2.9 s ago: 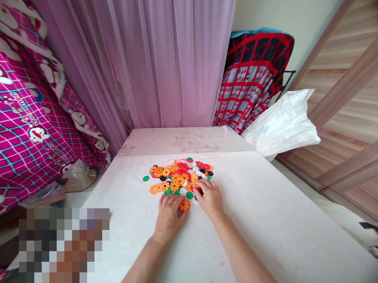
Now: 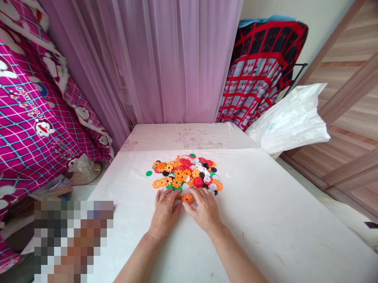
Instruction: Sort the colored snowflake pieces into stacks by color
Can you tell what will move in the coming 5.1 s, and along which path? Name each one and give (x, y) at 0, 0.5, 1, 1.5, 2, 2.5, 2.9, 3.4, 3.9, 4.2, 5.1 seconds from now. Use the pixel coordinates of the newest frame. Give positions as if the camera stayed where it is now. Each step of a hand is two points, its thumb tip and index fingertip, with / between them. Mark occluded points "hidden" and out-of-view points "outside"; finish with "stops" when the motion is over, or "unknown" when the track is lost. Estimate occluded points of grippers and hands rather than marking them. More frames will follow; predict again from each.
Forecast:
orange snowflake piece: (217, 185) (218, 185) (211, 183) (187, 200) (187, 200) (187, 199) (187, 199) hidden hidden hidden hidden
orange snowflake piece: hidden hidden (216, 184) (216, 184) (216, 184) (216, 184) (218, 183) (188, 198) stops
left hand: (176, 204)/(181, 192) (174, 203)/(180, 192) (174, 201)/(180, 193) (174, 202)/(180, 193) (175, 203)/(181, 192) (174, 203)/(180, 193) (174, 202)/(181, 193) (175, 203)/(181, 193) (177, 204)/(181, 194) (178, 204)/(182, 195) (158, 187)/(155, 183)
right hand: (187, 199)/(187, 191) (221, 190)/(217, 182) (209, 189)/(210, 182) (187, 203)/(185, 198) (186, 204)/(185, 198) (217, 187)/(216, 181) (216, 185)/(218, 179) (188, 202)/(185, 196) (186, 203)/(184, 198) (186, 203)/(185, 196) (199, 192)/(196, 193)

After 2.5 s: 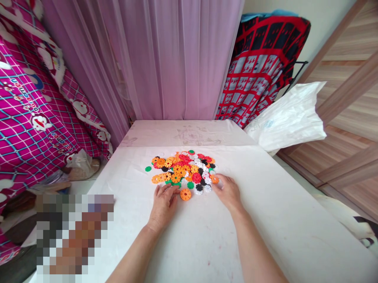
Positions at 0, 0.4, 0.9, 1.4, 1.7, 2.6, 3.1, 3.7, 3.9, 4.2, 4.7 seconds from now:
orange snowflake piece: (214, 179) (216, 178) (187, 192) (185, 194) (186, 194) (186, 194) (186, 194) (186, 194) (186, 194) hidden hidden
orange snowflake piece: hidden hidden hidden hidden hidden hidden (176, 178) (176, 178) (178, 178) (181, 183) (187, 192)
left hand: (173, 197)/(179, 188) (173, 197)/(179, 188) (174, 198)/(180, 188) (176, 198)/(180, 189) (177, 199)/(181, 190) (157, 182)/(154, 178) (147, 179)/(146, 178) (147, 182)/(149, 177) (147, 182)/(150, 178) stops
right hand: (215, 183)/(214, 177) (214, 180)/(216, 175) (186, 196)/(184, 191) (185, 198)/(183, 192) (185, 197)/(184, 191) (198, 187)/(195, 188) (199, 187)/(195, 187) (187, 179)/(179, 178) (180, 182)/(178, 182) (175, 187)/(176, 185) (183, 180)/(182, 175)

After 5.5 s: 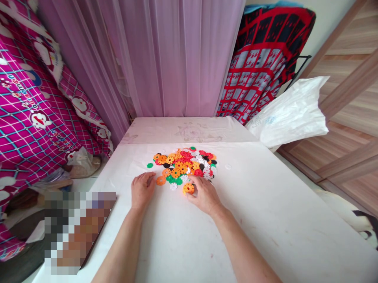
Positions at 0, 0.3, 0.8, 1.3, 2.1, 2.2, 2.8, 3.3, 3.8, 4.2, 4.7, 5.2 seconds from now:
orange snowflake piece: (196, 165) (196, 165) (196, 165) (196, 165) (195, 167) (195, 167) (196, 168) (188, 186) (188, 189) (188, 189) (188, 189) hidden
orange snowflake piece: hidden hidden hidden hidden hidden hidden hidden (178, 167) (178, 167) (176, 168) (188, 168) (189, 187)
right hand: (190, 192)/(187, 179) (189, 193)/(188, 178) (188, 189)/(189, 176) (205, 179)/(202, 178) (196, 171)/(195, 166) (196, 171)/(196, 167) (195, 173)/(196, 167) (191, 191)/(187, 180) (188, 181)/(186, 175) (177, 177)/(173, 172) (187, 172)/(185, 163) (190, 192)/(186, 181)

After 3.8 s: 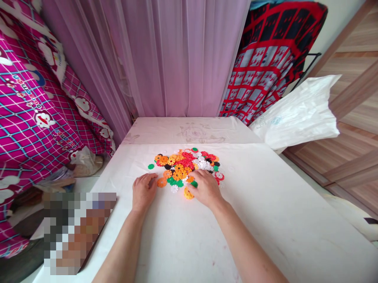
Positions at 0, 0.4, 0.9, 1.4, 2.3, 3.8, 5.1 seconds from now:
orange snowflake piece: (179, 169) (177, 170) (189, 169) (190, 190) (190, 191) hidden hidden
orange snowflake piece: hidden hidden hidden (184, 177) (184, 176) (189, 192) hidden
orange snowflake piece: hidden hidden hidden (191, 173) hidden (193, 177) (189, 192)
right hand: (190, 183)/(188, 177) (178, 179)/(174, 174) (188, 174)/(187, 165) (191, 194)/(187, 183) (188, 180)/(180, 175) (193, 182)/(193, 174) (188, 197)/(187, 188)

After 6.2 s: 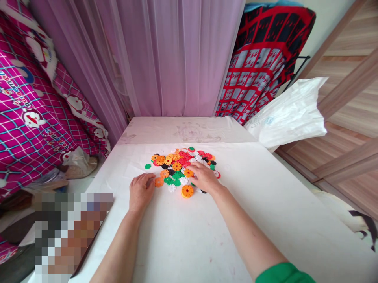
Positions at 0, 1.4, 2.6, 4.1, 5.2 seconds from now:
orange snowflake piece: (188, 173) (188, 190) (187, 189) hidden hidden
orange snowflake piece: hidden (194, 166) (194, 166) (188, 188) (187, 189)
left hand: (152, 180)/(155, 177) (153, 180)/(155, 177) (152, 180)/(155, 177) (152, 180)/(155, 177) (164, 186)/(161, 178)
right hand: (193, 177)/(187, 169) (187, 197)/(187, 183) (198, 172)/(194, 165) (188, 193)/(190, 187) (210, 185)/(206, 186)

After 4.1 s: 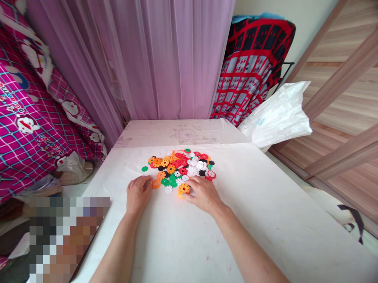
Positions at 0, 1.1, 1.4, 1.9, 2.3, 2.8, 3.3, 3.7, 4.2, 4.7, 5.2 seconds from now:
orange snowflake piece: (156, 184) (157, 183) (181, 187) (183, 187) (183, 189) (183, 189) (183, 189) hidden hidden hidden hidden
orange snowflake piece: (161, 175) (161, 175) (161, 175) (161, 175) (161, 175) (161, 174) (169, 183) (183, 187) stops
left hand: (149, 182)/(152, 179) (161, 187)/(157, 180) (183, 193)/(180, 183) (186, 194)/(184, 183) (157, 179)/(156, 174) (161, 178)/(158, 171) (171, 187)/(168, 179) (184, 194)/(182, 184) (184, 194)/(180, 183) (145, 184)/(147, 180) (150, 181)/(148, 174)
right hand: (185, 193)/(186, 188) (206, 184)/(202, 186) (205, 184)/(202, 185) (205, 184)/(201, 185) (205, 184)/(201, 185) (204, 184)/(202, 186) (204, 184)/(201, 186) (204, 184)/(201, 186) (204, 184)/(201, 187) (204, 184)/(201, 187) (180, 172)/(175, 166)

